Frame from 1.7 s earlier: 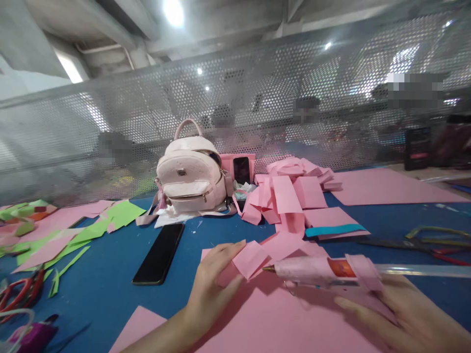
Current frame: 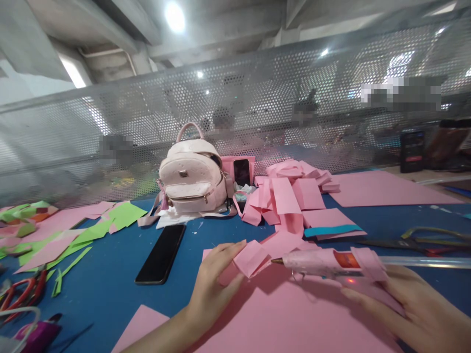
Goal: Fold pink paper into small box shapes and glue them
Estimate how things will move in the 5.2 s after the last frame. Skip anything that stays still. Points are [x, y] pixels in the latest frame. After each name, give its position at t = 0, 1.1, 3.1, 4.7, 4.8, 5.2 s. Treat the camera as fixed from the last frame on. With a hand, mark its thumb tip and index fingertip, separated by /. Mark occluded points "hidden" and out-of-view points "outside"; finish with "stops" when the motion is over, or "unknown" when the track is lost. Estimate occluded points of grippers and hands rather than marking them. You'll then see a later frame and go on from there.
pink hot glue gun: [350, 266] [346, 253] [340, 255] [447, 268] stops
folded pink paper box piece: [263, 252] [261, 250] [261, 250] [260, 249] [263, 253] [268, 264]
left hand: [241, 268]/[249, 246] [244, 270]/[248, 246] [243, 271]/[249, 249] [240, 265]/[245, 249] [242, 269]/[248, 250] [249, 280]/[255, 257]
right hand: [339, 279]/[328, 282] [334, 269]/[334, 277] [330, 274]/[341, 284] unknown

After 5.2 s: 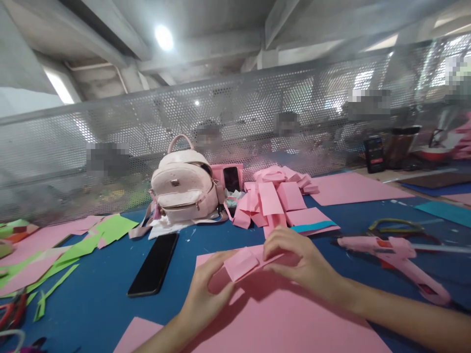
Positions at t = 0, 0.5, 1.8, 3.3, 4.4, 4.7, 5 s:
folded pink paper box piece: [254, 260] [257, 266] [259, 269] [259, 275] stops
left hand: [239, 277]/[243, 255] [238, 284]/[243, 255] [245, 289]/[247, 259] [245, 293]/[250, 263] stops
right hand: [263, 265]/[268, 264] [266, 269]/[272, 272] [266, 271]/[275, 275] [267, 280]/[274, 284] stops

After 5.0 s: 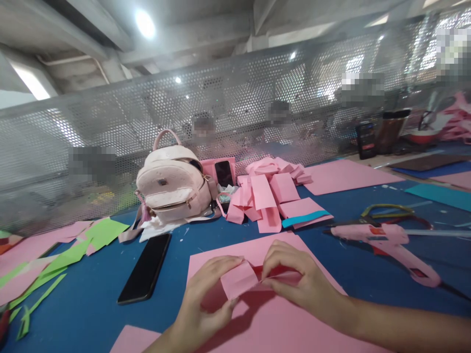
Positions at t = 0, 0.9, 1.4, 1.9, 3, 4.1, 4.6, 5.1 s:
right hand: [259, 280]/[265, 282] [259, 280]/[266, 283] [260, 278]/[266, 280] [261, 278]/[268, 283] [260, 283]/[266, 285] [260, 285]/[266, 286] [259, 287]/[266, 287] [260, 291]/[266, 290]

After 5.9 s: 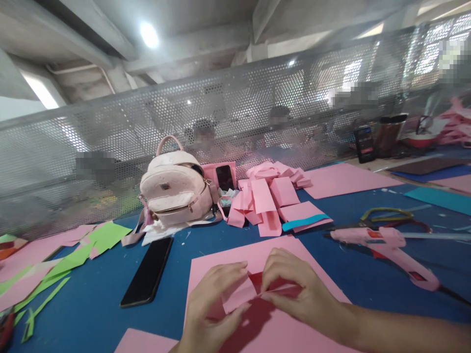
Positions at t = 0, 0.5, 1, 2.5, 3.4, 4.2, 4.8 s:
left hand: [249, 302]/[248, 272] [251, 303]/[250, 273] [254, 308]/[250, 277] [239, 304]/[239, 307] [220, 282]/[231, 292] [230, 285]/[244, 298] [236, 295]/[246, 321]
right hand: [259, 296]/[265, 295] [260, 296]/[266, 295] [259, 293]/[265, 295] [261, 283]/[266, 286] [262, 287]/[267, 288] stops

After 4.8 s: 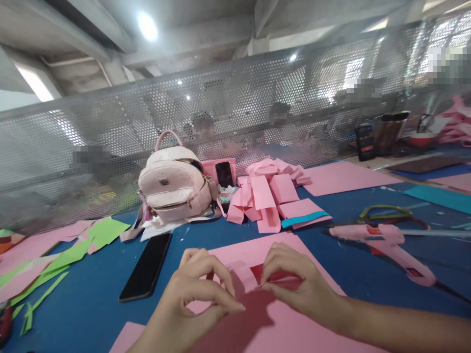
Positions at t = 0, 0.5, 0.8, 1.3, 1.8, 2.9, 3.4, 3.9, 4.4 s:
left hand: [235, 290]/[245, 315] [246, 304]/[231, 312] [247, 303]/[237, 309] [234, 285]/[242, 286] [232, 281]/[236, 295] [242, 294]/[238, 305] [233, 286]/[232, 305] [227, 307]/[221, 324] [230, 298]/[236, 309]

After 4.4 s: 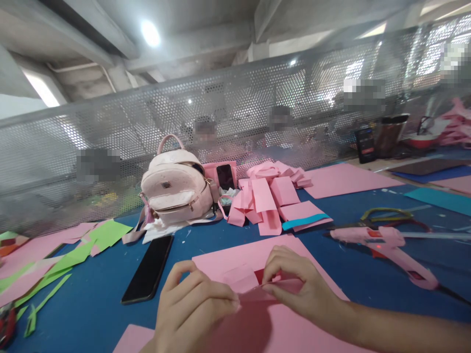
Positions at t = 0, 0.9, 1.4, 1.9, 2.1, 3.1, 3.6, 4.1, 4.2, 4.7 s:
folded pink paper box piece: [252, 278] [252, 286] [254, 293] [257, 258] [252, 262] [238, 269] [234, 262] [236, 260] stops
right hand: [262, 281]/[269, 288] [261, 290]/[268, 294] [266, 294]/[270, 299] [270, 248]/[264, 252] [265, 246]/[257, 248] [261, 277]/[250, 280] [262, 275]/[254, 282] [261, 275]/[253, 284] [261, 274]/[253, 286] [261, 278]/[253, 289]

